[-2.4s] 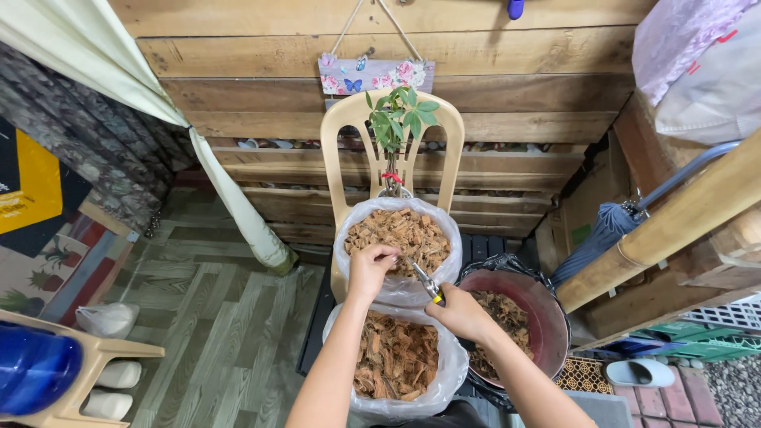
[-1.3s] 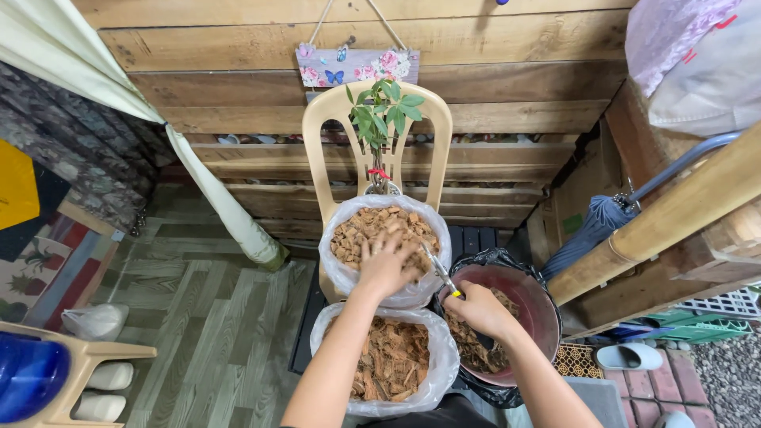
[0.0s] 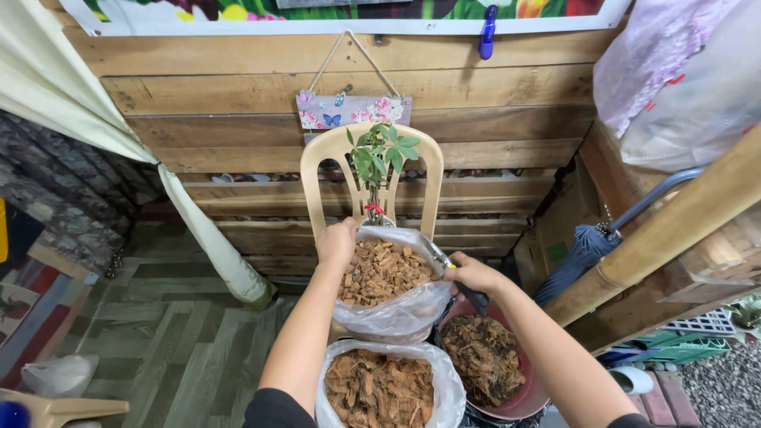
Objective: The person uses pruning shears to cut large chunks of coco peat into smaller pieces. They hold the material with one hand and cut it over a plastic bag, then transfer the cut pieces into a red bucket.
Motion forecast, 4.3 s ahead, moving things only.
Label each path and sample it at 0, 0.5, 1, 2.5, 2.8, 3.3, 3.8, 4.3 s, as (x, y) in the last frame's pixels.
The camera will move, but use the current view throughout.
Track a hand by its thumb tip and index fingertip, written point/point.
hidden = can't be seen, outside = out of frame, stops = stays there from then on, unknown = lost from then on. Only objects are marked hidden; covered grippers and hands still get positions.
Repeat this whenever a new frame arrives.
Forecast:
pruning shears: (448, 266) (457, 266) (479, 280) (434, 362) (435, 355) (436, 337) (425, 333) (425, 328)
plastic bag of small coco chips: (384, 276) (391, 275) (398, 281) (399, 291) stops
coco husk chunk: hidden hidden hidden hidden hidden (402, 366) (381, 288) (395, 287)
left hand: (355, 226)/(352, 229) (391, 274)/(396, 265) (398, 297)/(401, 260) (419, 400)/(417, 394) (424, 397)/(425, 390) (400, 377)/(397, 369) (373, 288)/(377, 281) (394, 290)/(396, 283)
right hand: (445, 276)/(444, 262) (455, 280)/(449, 262) (477, 295)/(472, 274) (440, 384)/(421, 351) (444, 380)/(424, 351) (441, 354)/(424, 334) (426, 358)/(420, 343) (421, 345)/(420, 327)

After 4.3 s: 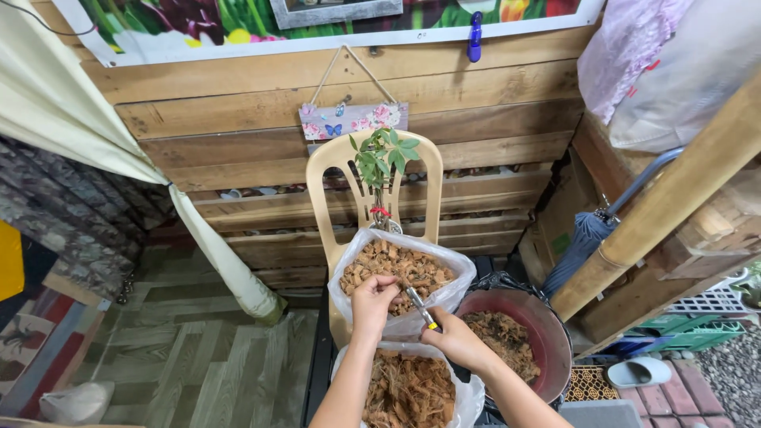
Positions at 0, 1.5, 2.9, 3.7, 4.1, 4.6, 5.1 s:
pruning shears: (427, 319) (416, 324) (410, 325) (451, 310) (455, 309) (463, 309) (506, 320)
coco husk chunk: (396, 283) (388, 292) (385, 297) hidden hidden hidden hidden
left hand: (395, 285)/(397, 279) (390, 291)/(391, 287) (384, 293)/(384, 291) (411, 333)/(405, 312) (412, 319)/(415, 310) (440, 344)/(434, 345) (452, 346)/(457, 342)
right hand: (424, 334)/(422, 318) (415, 344)/(415, 341) (407, 341)/(412, 343) (457, 333)/(442, 329) (460, 332)/(440, 325) (470, 336)/(450, 326) (512, 344)/(493, 333)

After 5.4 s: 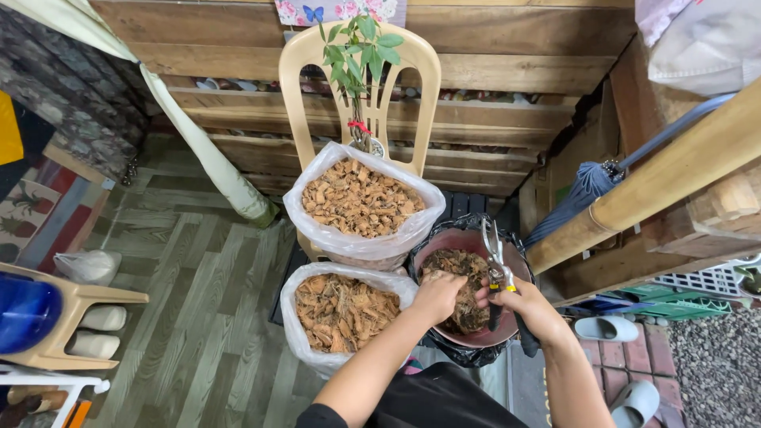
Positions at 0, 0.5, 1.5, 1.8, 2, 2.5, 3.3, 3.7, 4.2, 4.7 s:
pruning shears: (499, 276) (409, 285) (382, 295) (366, 291) (346, 298) (378, 293) (381, 303) (363, 303) (370, 327) (494, 318)
tuft of coco fiber: hidden hidden (342, 300) (340, 292) (336, 293) (341, 284) (325, 260) (342, 276) (336, 262) (443, 254)
left hand: (452, 296)/(465, 286) (343, 312)/(342, 290) (332, 299)/(330, 296) (325, 288)/(324, 290) (332, 284)/(334, 284) (329, 282)/(334, 273) (317, 263)/(314, 256) (338, 276)/(335, 272) (328, 265)/(330, 256) (424, 258)/(431, 248)
right hand: (497, 296)/(483, 284) (412, 311)/(395, 296) (378, 316)/(373, 277) (366, 320)/(350, 281) (350, 330)/(336, 288) (376, 320)/(367, 292) (379, 329)/(371, 297) (358, 333)/(347, 288) (366, 350)/(354, 301) (488, 339)/(489, 300)

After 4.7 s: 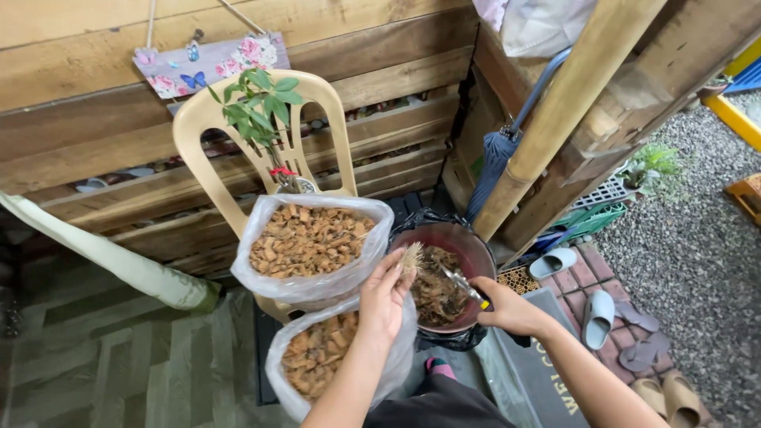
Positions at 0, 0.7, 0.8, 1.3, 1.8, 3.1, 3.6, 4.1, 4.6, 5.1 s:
pruning shears: (477, 296) (477, 289) (480, 290) (474, 289) (475, 292) (450, 273) (459, 262) (433, 271) (454, 265) (471, 252)
tuft of coco fiber: (411, 258) (430, 286) (428, 284) (433, 280) (432, 287) hidden hidden hidden hidden hidden
left hand: (396, 269)/(398, 257) (427, 288)/(423, 282) (423, 288)/(419, 282) (431, 284)/(426, 282) (431, 294)/(421, 293) (420, 339)/(411, 330) stops
right hand: (481, 317)/(467, 282) (486, 304)/(477, 295) (489, 305)/(481, 287) (481, 305)/(475, 284) (486, 306)/(491, 301) (426, 307)/(416, 289) (458, 301)/(451, 282) (431, 304)/(424, 293) (434, 302)/(432, 286) (473, 297)/(448, 276)

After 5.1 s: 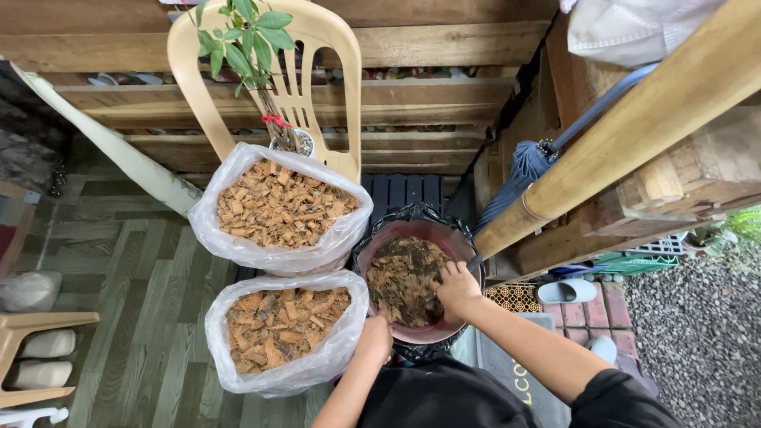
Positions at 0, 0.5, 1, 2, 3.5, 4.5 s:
pruning shears: (468, 265) (458, 290) (475, 304) (444, 320) (441, 306) (458, 299)
fibrous coco husk clump: hidden (399, 277) (401, 273) (410, 283) (413, 289) (388, 270)
left hand: (384, 327)/(386, 320) (404, 289)/(406, 286) (405, 284)/(408, 278) (403, 285)/(400, 277) (413, 284)/(410, 280) (395, 283)/(399, 272)
right hand: (452, 312)/(435, 281) (471, 314)/(459, 282) (473, 326)/(479, 282) (444, 334)/(445, 334) (438, 317)/(436, 313) (453, 310)/(469, 310)

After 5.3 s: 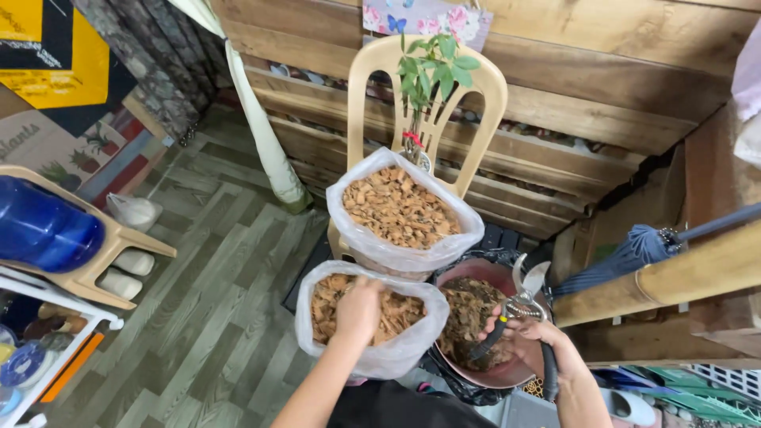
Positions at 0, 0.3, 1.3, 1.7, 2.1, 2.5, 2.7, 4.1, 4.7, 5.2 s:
pruning shears: (523, 309) (446, 304) (346, 178) (376, 315) (416, 330) (396, 329) (398, 317) (405, 285) stops
coco husk chunk: hidden hidden hidden hidden (368, 297) (370, 308) (368, 280) (387, 248) (388, 237) (387, 246)
left hand: (380, 295)/(385, 288) (374, 301)/(369, 285) (361, 348)/(364, 338) (375, 319)/(376, 314) (367, 305)/(368, 300) (368, 310)/(370, 310) (363, 283)/(366, 283) (387, 249)/(391, 245) (384, 239)/(387, 231) (388, 245)/(389, 241)
right hand: (527, 329)/(495, 311) (443, 321)/(429, 306) (412, 333)/(434, 337) (380, 340)/(399, 334) (408, 351)/(394, 344) (387, 348)/(392, 307) (395, 334)/(383, 324) (395, 296)/(395, 303) stops

